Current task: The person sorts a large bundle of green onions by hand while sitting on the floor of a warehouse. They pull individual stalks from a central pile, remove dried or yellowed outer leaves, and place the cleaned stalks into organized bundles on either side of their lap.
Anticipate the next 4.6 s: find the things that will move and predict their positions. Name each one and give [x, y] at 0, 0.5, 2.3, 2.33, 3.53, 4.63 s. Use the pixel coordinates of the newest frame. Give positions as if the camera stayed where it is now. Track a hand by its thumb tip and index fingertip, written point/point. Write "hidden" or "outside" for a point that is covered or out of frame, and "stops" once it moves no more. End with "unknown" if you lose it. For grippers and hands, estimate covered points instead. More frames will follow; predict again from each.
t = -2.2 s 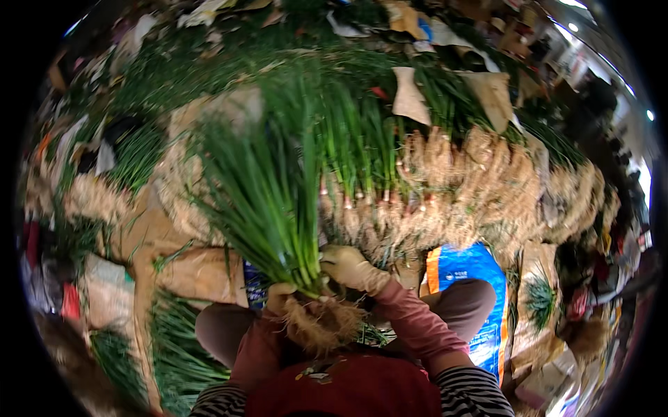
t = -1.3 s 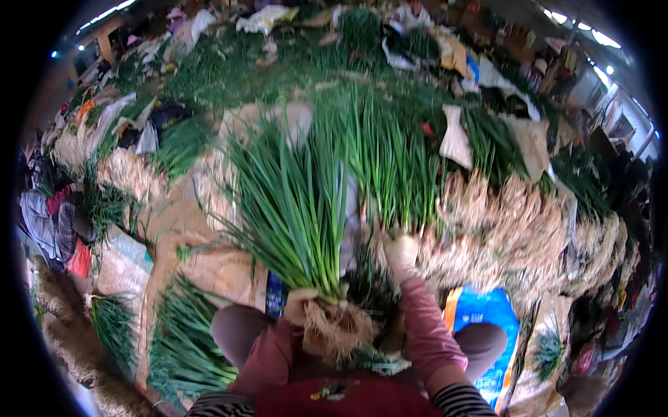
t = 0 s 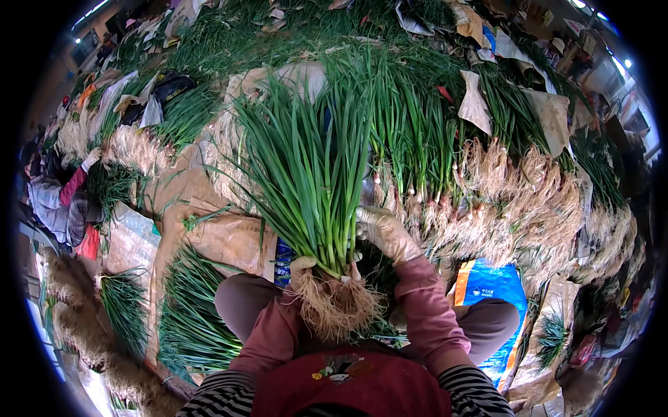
large bunch of green onions: [316, 203] [313, 203] [314, 198] [313, 196] [318, 201] [339, 199]
left hand: [313, 258]/[345, 235] [315, 270]/[343, 246] [319, 260]/[348, 235] [317, 261]/[346, 237] [316, 261]/[354, 236] [337, 262]/[358, 258]
right hand: [360, 213]/[353, 211] [361, 254]/[367, 248] [374, 240]/[376, 234] [372, 245]/[374, 239] [395, 219]/[396, 220] [378, 238]/[375, 244]

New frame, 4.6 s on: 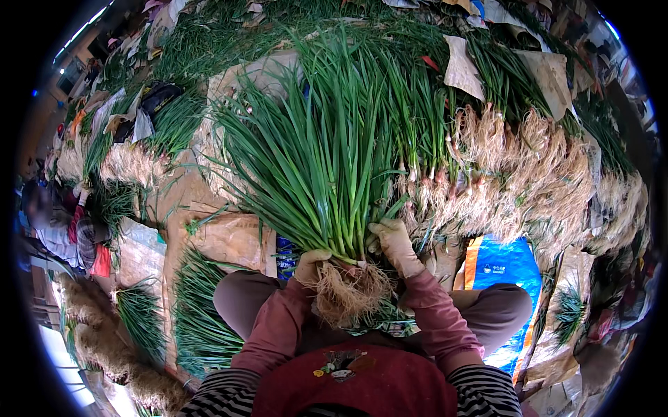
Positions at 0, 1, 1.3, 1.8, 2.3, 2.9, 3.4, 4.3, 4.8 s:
large bunch of green onions: [324, 188] [319, 190] [316, 195] [323, 178] [321, 159] [332, 144] [341, 145] [174, 240] [176, 253]
left hand: [325, 254]/[349, 247] [315, 260]/[341, 250] [315, 259]/[356, 236] [337, 250]/[354, 248] [350, 236]/[358, 239] [391, 180]/[404, 190] [396, 153]/[404, 159] [248, 354]/[260, 338] [250, 364]/[260, 348]
right hand: [370, 224]/[368, 230] [378, 212]/[367, 215] [400, 222]/[404, 222] [375, 237]/[366, 224] [355, 224]/[351, 213] [421, 237]/[409, 223] [531, 291]/[522, 299] [261, 287]/[255, 242] [297, 155]/[287, 167]

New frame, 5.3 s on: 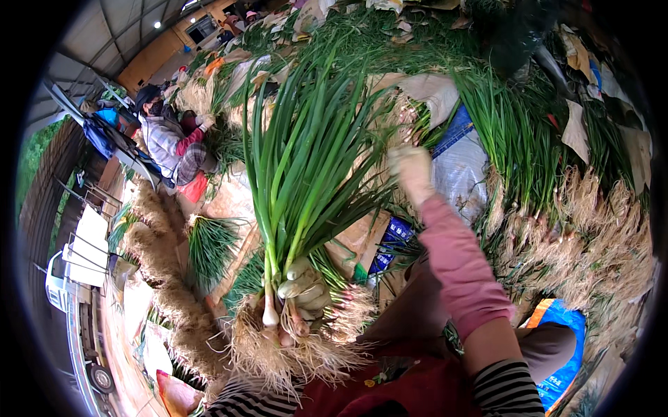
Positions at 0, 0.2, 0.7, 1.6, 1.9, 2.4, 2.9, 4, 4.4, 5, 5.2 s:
large bunch of green onions: [292, 203] [286, 200] [282, 198] [313, 196] [310, 214] [333, 220] [330, 230] [339, 230] [341, 234] stops
left hand: [313, 319]/[329, 312] [312, 322]/[328, 314] [303, 307]/[323, 297] [304, 290]/[332, 274] [302, 282]/[333, 261] [320, 289]/[343, 280] [344, 295]/[349, 294] [353, 303]/[358, 290] [356, 304]/[361, 297] [358, 304]/[363, 302] [353, 307]/[356, 307]
right hand: [405, 152]/[402, 153] [504, 154]/[495, 155] [464, 195]/[462, 190] [378, 127]/[368, 120] [467, 126]/[462, 122] [393, 147]/[393, 148] [440, 161]/[438, 159] [486, 158]/[482, 160] [369, 134]/[360, 121] [378, 92]/[379, 86] [343, 156]/[346, 153]

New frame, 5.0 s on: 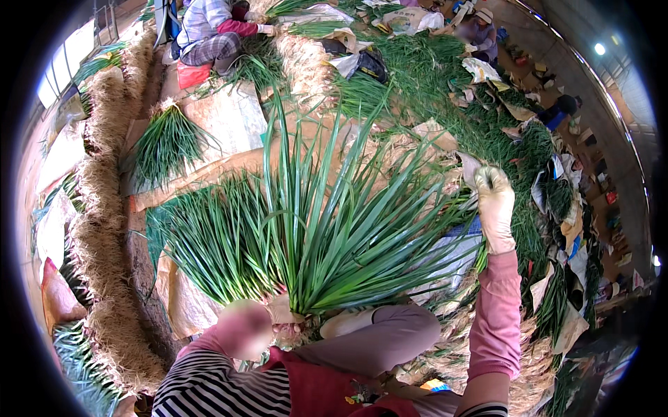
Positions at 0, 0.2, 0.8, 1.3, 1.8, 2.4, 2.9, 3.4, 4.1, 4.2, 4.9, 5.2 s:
large bunch of green onions: [329, 245] [325, 247] [326, 247] [324, 247] [309, 257] [319, 252] [311, 250] [316, 245] [315, 246] [310, 243] [313, 247] [315, 250]
left hand: [309, 318]/[312, 316] [302, 317]/[302, 317] [303, 318]/[308, 315] [297, 323]/[303, 310] [292, 323]/[294, 301] [291, 319]/[296, 315] [289, 323]/[293, 318] [291, 320]/[297, 314] [291, 316]/[296, 311] stops
right hand: [478, 175]/[480, 170] [418, 201]/[422, 199] [408, 213]/[407, 215] [514, 320]/[519, 317] [328, 234]/[325, 232] [491, 328]/[493, 326] [436, 209]/[433, 204] [478, 184]/[482, 176] [521, 170]/[514, 163] [509, 228]/[504, 226] [389, 150]/[371, 137] [459, 156]/[452, 151]

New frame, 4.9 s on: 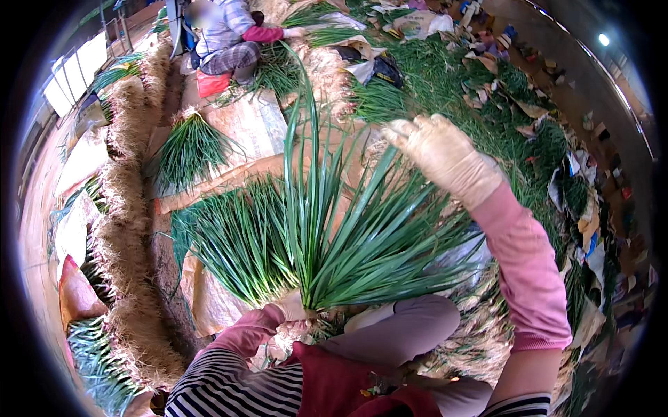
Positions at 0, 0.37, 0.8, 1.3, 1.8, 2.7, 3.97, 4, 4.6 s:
large bunch of green onions: [339, 245] [343, 247] [339, 250] [338, 248] [335, 252] [324, 249] [292, 221] [285, 224] [271, 221]
left hand: [311, 314]/[315, 304] [314, 314]/[318, 306] [312, 315]/[314, 312] [307, 314]/[310, 310] [306, 315]/[308, 312] [300, 316]/[304, 310] [323, 267]/[332, 268] [322, 268]/[332, 269] [286, 269]/[289, 269]
right hand: [413, 147]/[397, 135] [476, 149]/[469, 145] [435, 263]/[433, 257] [505, 326]/[503, 322] [471, 224]/[470, 211] [460, 228]/[458, 224] [339, 274]/[339, 249] [335, 273]/[335, 247] [290, 270]/[304, 241]

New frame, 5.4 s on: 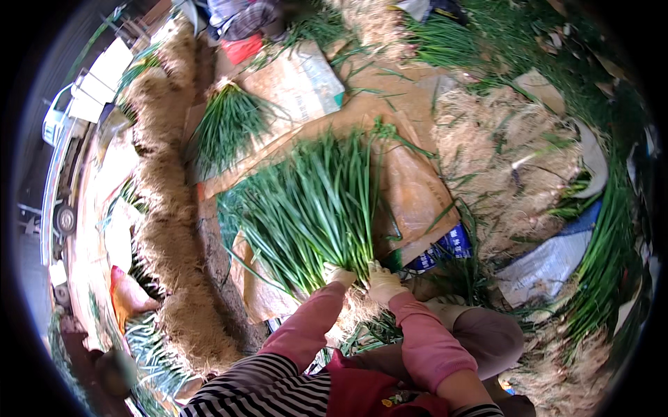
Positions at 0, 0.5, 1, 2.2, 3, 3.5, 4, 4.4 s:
large bunch of green onions: [329, 219] [343, 221] [354, 238] stops
green onion stalks with roots: hidden [608, 293] [597, 255] [578, 298] [573, 296] [578, 294] [578, 275] [613, 255]
small bunch of green onions: hidden hidden [596, 302] [590, 314] [583, 316] [590, 322] [588, 327] [598, 320]
thin green onion stalk: hidden hidden hidden hidden [560, 272] [567, 257] [566, 262] hidden
left hand: [353, 273]/[322, 263] [352, 266]/[355, 253] [523, 272]/[536, 257] [533, 331]/[539, 325] [545, 308]/[546, 305] [554, 288]/[556, 276] [552, 320]/[549, 320] [584, 305]/[587, 298]
right hand: [371, 285]/[373, 263] [488, 284]/[492, 260] [580, 272]/[580, 273] [574, 341]/[576, 340] [564, 338]/[562, 335] [577, 349]/[578, 342] [571, 360]/[570, 352] [572, 350]/[573, 346]

